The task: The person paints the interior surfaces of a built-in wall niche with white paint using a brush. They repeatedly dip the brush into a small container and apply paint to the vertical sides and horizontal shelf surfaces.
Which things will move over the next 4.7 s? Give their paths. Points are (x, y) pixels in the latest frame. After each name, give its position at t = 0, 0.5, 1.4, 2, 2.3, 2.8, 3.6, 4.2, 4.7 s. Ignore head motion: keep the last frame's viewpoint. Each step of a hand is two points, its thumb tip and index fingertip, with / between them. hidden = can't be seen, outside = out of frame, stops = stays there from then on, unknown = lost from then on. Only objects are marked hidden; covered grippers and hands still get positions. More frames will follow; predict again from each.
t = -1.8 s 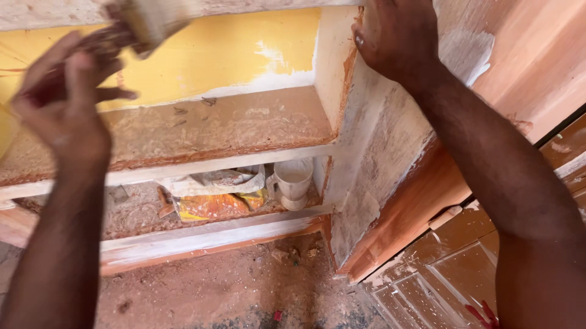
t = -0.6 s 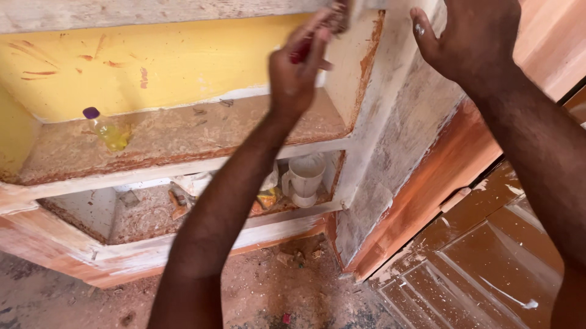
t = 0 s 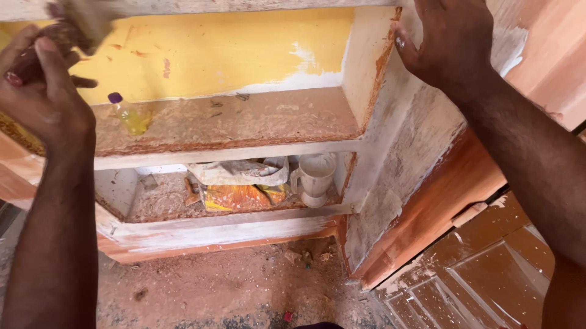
paintbrush with dark red handle: (60, 37) (236, 16) (254, 21) (29, 38) (231, 34) (353, 17) (286, 24) (240, 29) (249, 21)
left hand: (48, 48)/(47, 29) (265, 40)/(241, 13) (232, 27)/(235, 16) (47, 55)/(40, 33) (261, 61)/(237, 35) (335, 28)/(337, 10) (19, 81)/(27, 74) (259, 52)/(258, 43) (226, 32)/(218, 24)
right hand: (407, 32)/(422, 5) (409, 26)/outside (417, 40)/outside (395, 45)/(411, 8) (392, 47)/(408, 9) (423, 45)/outside (372, 54)/(384, 3) (387, 62)/(397, 15) (395, 72)/(405, 28)

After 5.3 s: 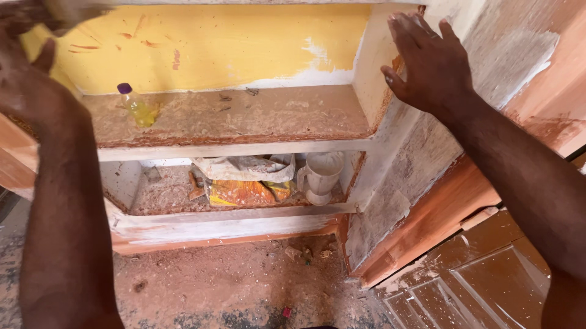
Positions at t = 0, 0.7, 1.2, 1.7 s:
paintbrush with dark red handle: (22, 16) (178, 12) (93, 14) outside
left hand: (12, 38)/(7, 29) (195, 38)/(194, 24) (44, 17)/(20, 14) outside
right hand: (387, 69)/(397, 21) (322, 25)/outside (329, 22)/outside (325, 16)/outside

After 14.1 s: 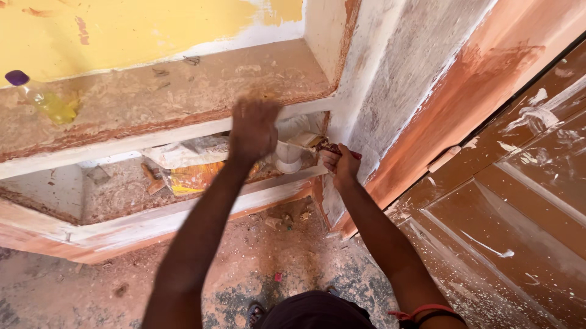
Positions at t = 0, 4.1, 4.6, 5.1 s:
paintbrush with dark red handle: (328, 146) outside outside outside
left hand: (267, 121)/(274, 102) outside unknown
right hand: (339, 140)/(337, 149) outside outside outside

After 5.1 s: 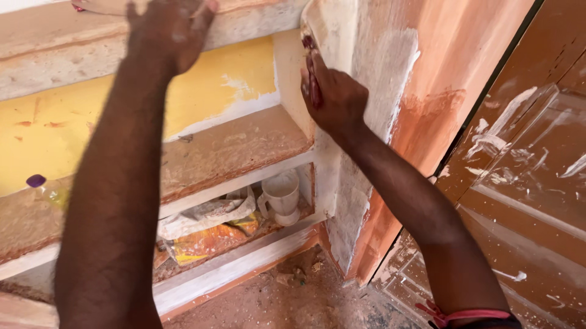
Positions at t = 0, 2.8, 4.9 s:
paintbrush with dark red handle: (309, 48) (333, 135) (112, 91)
right hand: (307, 70)/(318, 52) (330, 159)/(334, 138) (136, 123)/(131, 91)

